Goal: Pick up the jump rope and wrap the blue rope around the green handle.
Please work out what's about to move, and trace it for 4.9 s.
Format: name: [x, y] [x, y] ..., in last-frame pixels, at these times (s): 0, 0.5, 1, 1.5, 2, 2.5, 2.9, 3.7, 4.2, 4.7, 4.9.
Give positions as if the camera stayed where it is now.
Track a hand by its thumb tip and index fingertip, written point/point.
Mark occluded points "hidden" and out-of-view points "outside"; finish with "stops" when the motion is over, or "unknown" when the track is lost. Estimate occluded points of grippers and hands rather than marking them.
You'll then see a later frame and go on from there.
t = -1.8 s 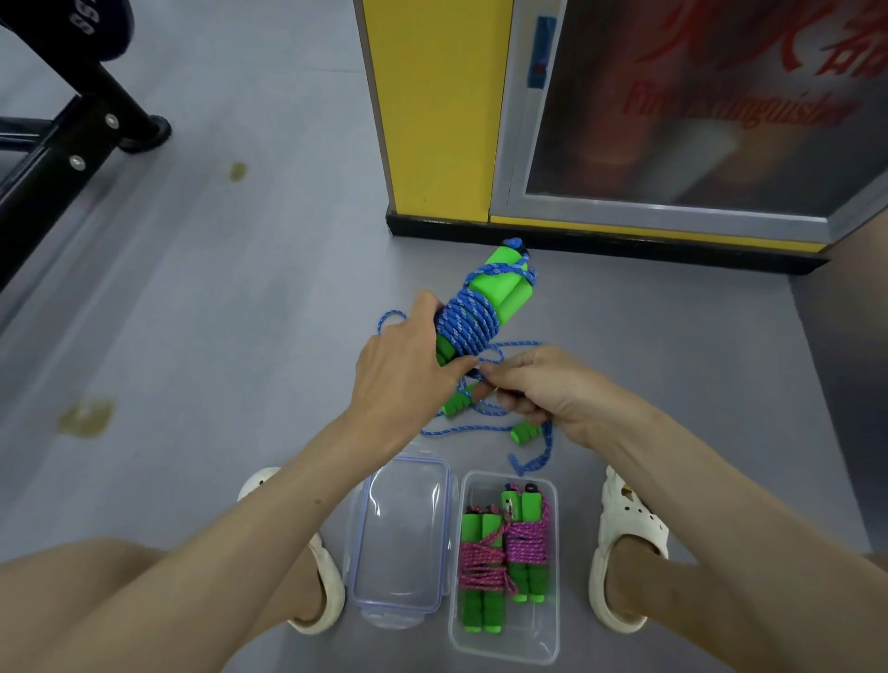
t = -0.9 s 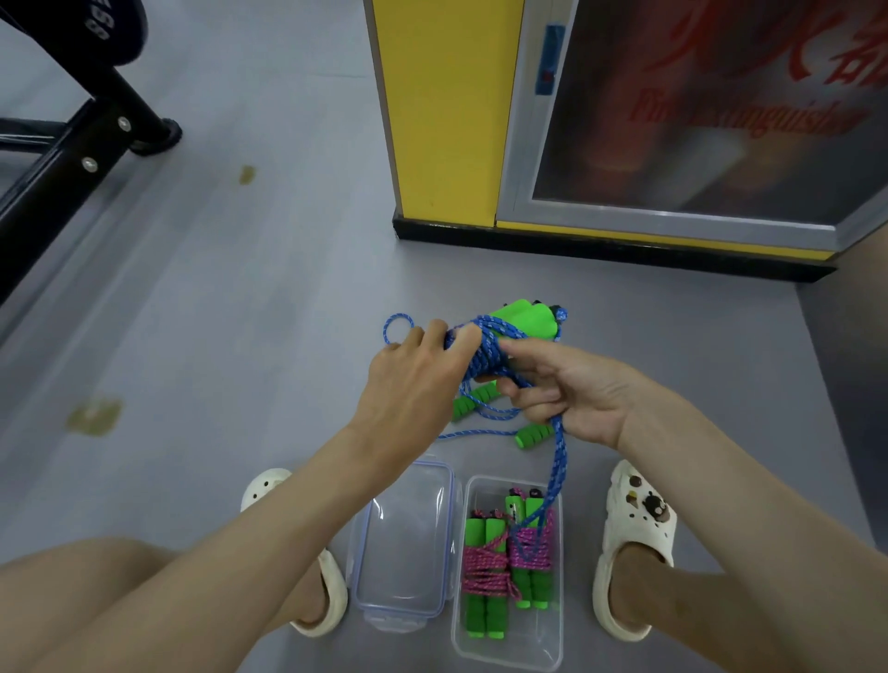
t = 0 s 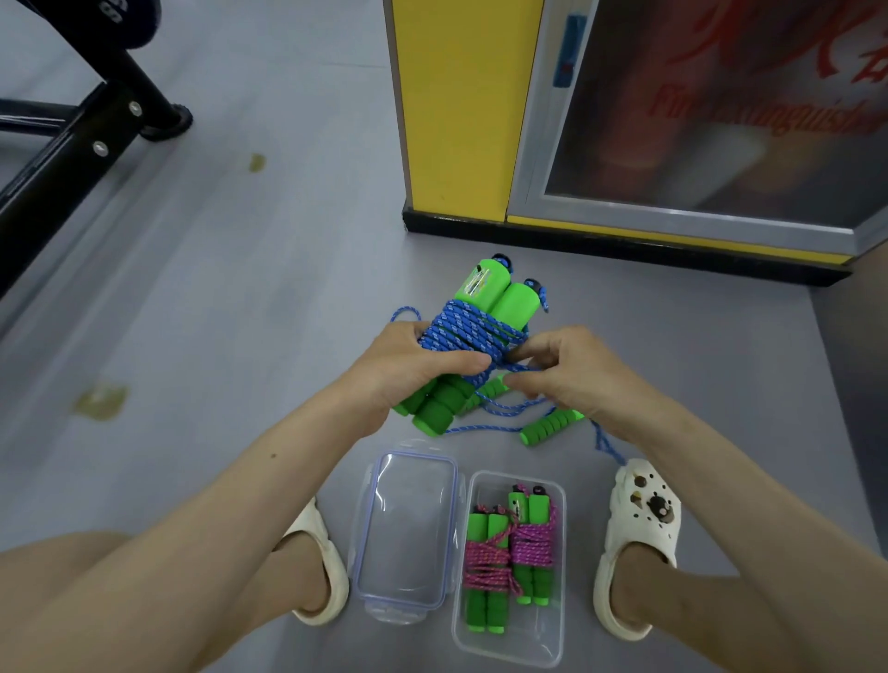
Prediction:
blue jump rope with green handles: [472, 336] [481, 335] [477, 346] [496, 348] [478, 340] [471, 340] [499, 352] [511, 326] [477, 331] [481, 325] [482, 324]
left hand: [488, 364]/[470, 349] [505, 372]/[476, 349] [476, 357]/[451, 326] [502, 387]/[477, 337] [500, 368]/[488, 339] [487, 375]/[464, 303] [449, 394]/[473, 327] [498, 336]/[477, 299] [496, 368]/[473, 327] [510, 355]/[474, 316] [512, 352]/[477, 318]
right hand: [501, 377]/[494, 363] [515, 359]/[504, 374] [506, 368]/[498, 396] [505, 328]/[521, 368] [509, 328]/[499, 363] [497, 344]/[492, 388] [501, 315]/[501, 376] [527, 314]/[535, 343] [506, 337]/[512, 360] [520, 318]/[526, 326] [525, 319]/[526, 319]

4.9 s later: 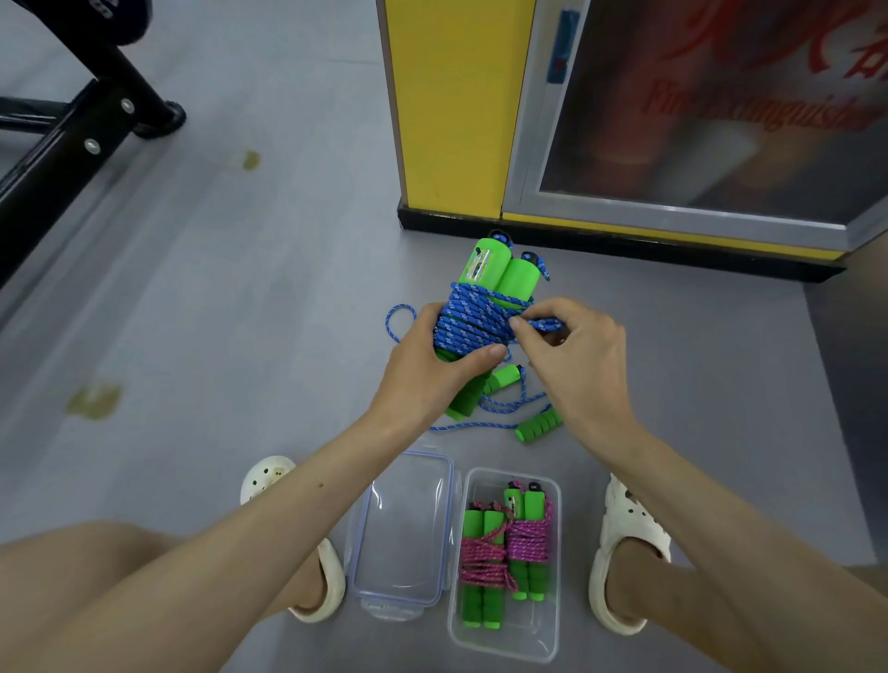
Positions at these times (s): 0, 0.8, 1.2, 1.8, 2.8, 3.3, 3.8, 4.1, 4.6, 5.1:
blue jump rope with green handles: [475, 321] [464, 342] [475, 338] [480, 343] [474, 355] [467, 353] [468, 349] [469, 345] [458, 341] [461, 341]
left hand: [505, 348]/[470, 314] [487, 318]/[469, 330] [467, 327]/[474, 325] [486, 350]/[483, 332] [484, 342]/[472, 352] [477, 348]/[457, 348] [474, 330]/[453, 355] [484, 333]/[457, 338] [471, 333]/[445, 334] [465, 325]/[441, 338]
right hand: [517, 315]/[519, 315] [488, 340]/[480, 334] [497, 321]/[483, 318] [487, 354]/[502, 338] [481, 363]/[493, 358] [487, 357]/[478, 349] [503, 331]/[489, 332] [503, 337]/[492, 337] [489, 337]/[478, 336] [490, 331]/[480, 321]

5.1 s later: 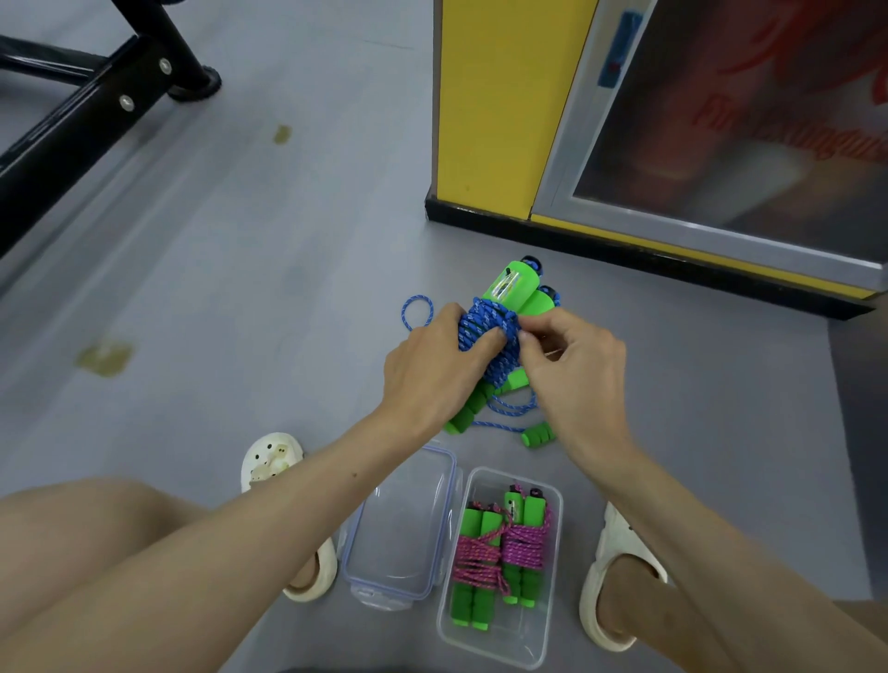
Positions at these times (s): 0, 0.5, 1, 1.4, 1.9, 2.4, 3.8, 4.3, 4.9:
blue jump rope with green handles: [491, 337] [488, 339] [487, 353] [489, 350] [493, 351] [496, 339] [505, 328] [520, 341] [527, 442]
left hand: [497, 322]/[470, 332] [495, 323]/[469, 342] [490, 341]/[464, 356] [492, 329]/[466, 352] [487, 314]/[468, 354] [508, 310]/[487, 340] [501, 298]/[503, 324] [498, 308]/[529, 340] [525, 442]/[532, 439]
right hand: [522, 330]/[513, 320] [507, 338]/[512, 329] [506, 352]/[510, 347] [511, 357]/[505, 353] [482, 355]/[502, 359] [513, 331]/[524, 324] [540, 305]/[516, 329] [519, 344]/[545, 345] [534, 452]/[562, 438]

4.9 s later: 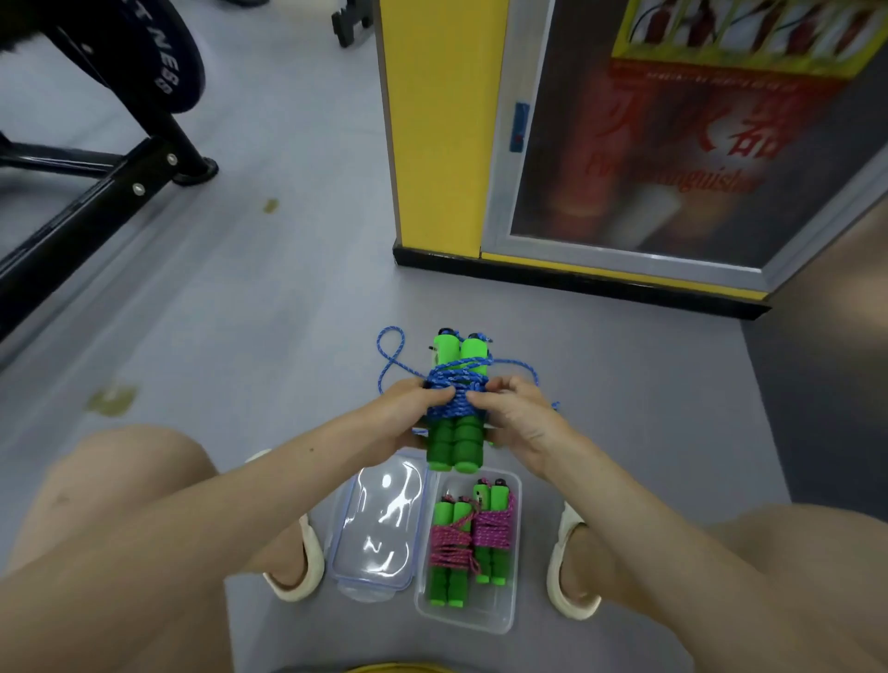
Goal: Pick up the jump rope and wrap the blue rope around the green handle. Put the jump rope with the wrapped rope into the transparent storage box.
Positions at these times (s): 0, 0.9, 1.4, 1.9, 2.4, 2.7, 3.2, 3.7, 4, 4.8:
blue jump rope with green handles: [457, 394] [478, 385] [472, 402] [460, 503] [494, 525] [508, 517] [482, 543] [490, 559] stops
left hand: [455, 394]/[462, 394] [452, 379]/[469, 368] [483, 378]/[458, 375] [485, 484]/[469, 479] [503, 518]/[489, 502] [499, 528]/[498, 493] [467, 555]/[465, 532] [482, 575]/[472, 551] [487, 577]/[479, 556] [489, 579]/[477, 559]
right hand: [462, 399]/[481, 387] [480, 388]/[503, 373] [473, 414]/[501, 380] [498, 473]/[503, 470] [517, 494]/[511, 528] [528, 481]/[514, 510] [494, 568]/[509, 544] [504, 589]/[511, 555] [500, 593]/[508, 507] [494, 587]/[488, 508]

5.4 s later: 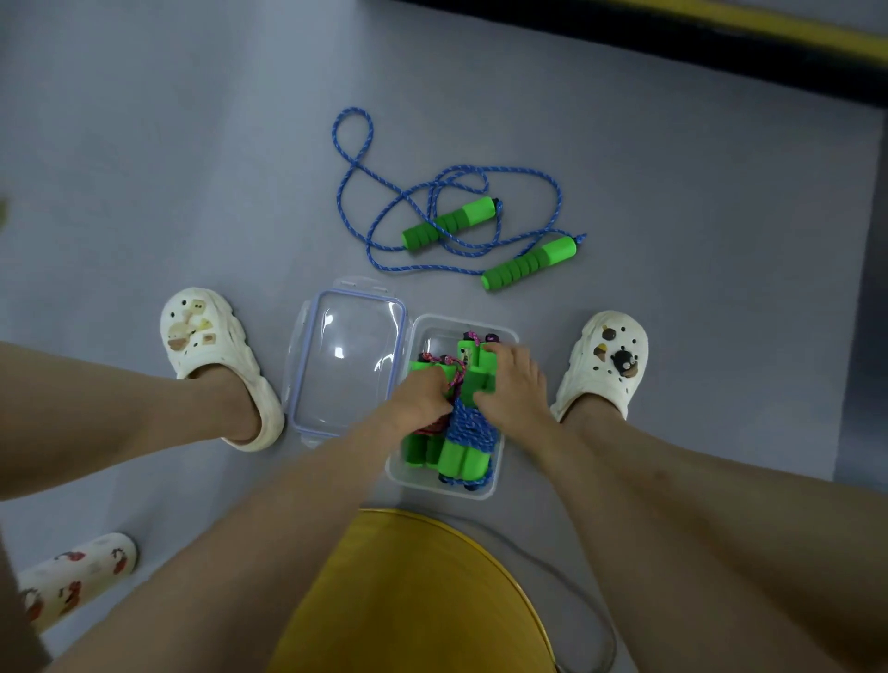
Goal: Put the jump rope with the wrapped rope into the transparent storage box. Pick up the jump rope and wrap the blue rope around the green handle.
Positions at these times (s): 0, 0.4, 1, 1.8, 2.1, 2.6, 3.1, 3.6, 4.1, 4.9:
blue jump rope with green handles: [466, 232] [466, 232] [464, 232] [491, 44] [512, 2] outside [488, 50] [427, 69] [419, 48] [443, 44]
left hand: [447, 404]/[444, 404] [427, 283]/[431, 272] [416, 251]/[403, 235] outside/[256, 46] [278, 58]/[300, 88] [391, 73]/[419, 80] [395, 151]/[369, 128] [399, 161]/[378, 148] [408, 104]/[386, 113] [379, 161]/[350, 165]
right hand: [478, 391]/[487, 345] [477, 294]/[495, 263] [504, 270]/[500, 264] [499, 63]/[527, 113] outside outside [444, 3]/[476, 29] [391, 18]/[412, 20] outside outside

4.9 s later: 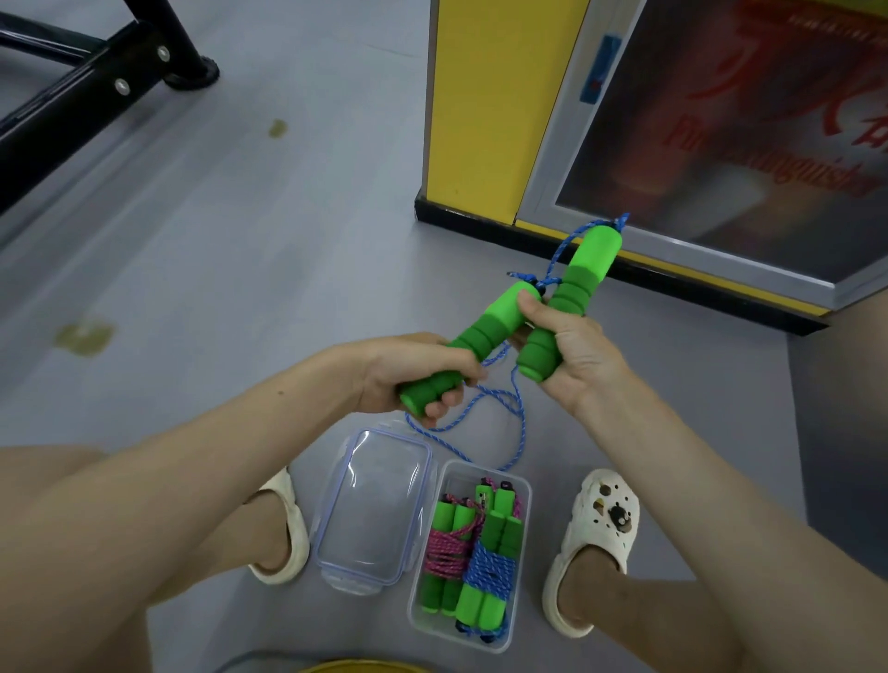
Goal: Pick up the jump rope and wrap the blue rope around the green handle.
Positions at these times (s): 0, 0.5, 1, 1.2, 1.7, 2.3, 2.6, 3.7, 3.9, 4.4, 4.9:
blue jump rope with green handles: [523, 326] [528, 322] [523, 321] [520, 318] [466, 332] [497, 347] [499, 348] [489, 363] [488, 363] [485, 372] [487, 363]
left hand: [485, 380]/[470, 383] [488, 370]/[473, 370] [438, 378]/[426, 349] [460, 393]/[449, 370] [429, 296]/[435, 323] [492, 346]/[502, 349] [481, 356]/[489, 374] [471, 383]/[469, 377] [457, 367]/[455, 348] [475, 384]/[477, 380] [442, 393]/[445, 359]
right hand: [510, 298]/[521, 298] [517, 294]/[529, 297] [508, 298]/[526, 306] [502, 297]/[517, 302] [472, 309]/[447, 315] [513, 283]/[459, 321] [527, 275]/[501, 310] [481, 296]/[474, 329] [481, 301]/[470, 331] [471, 314]/[462, 344] [475, 306]/[477, 340]

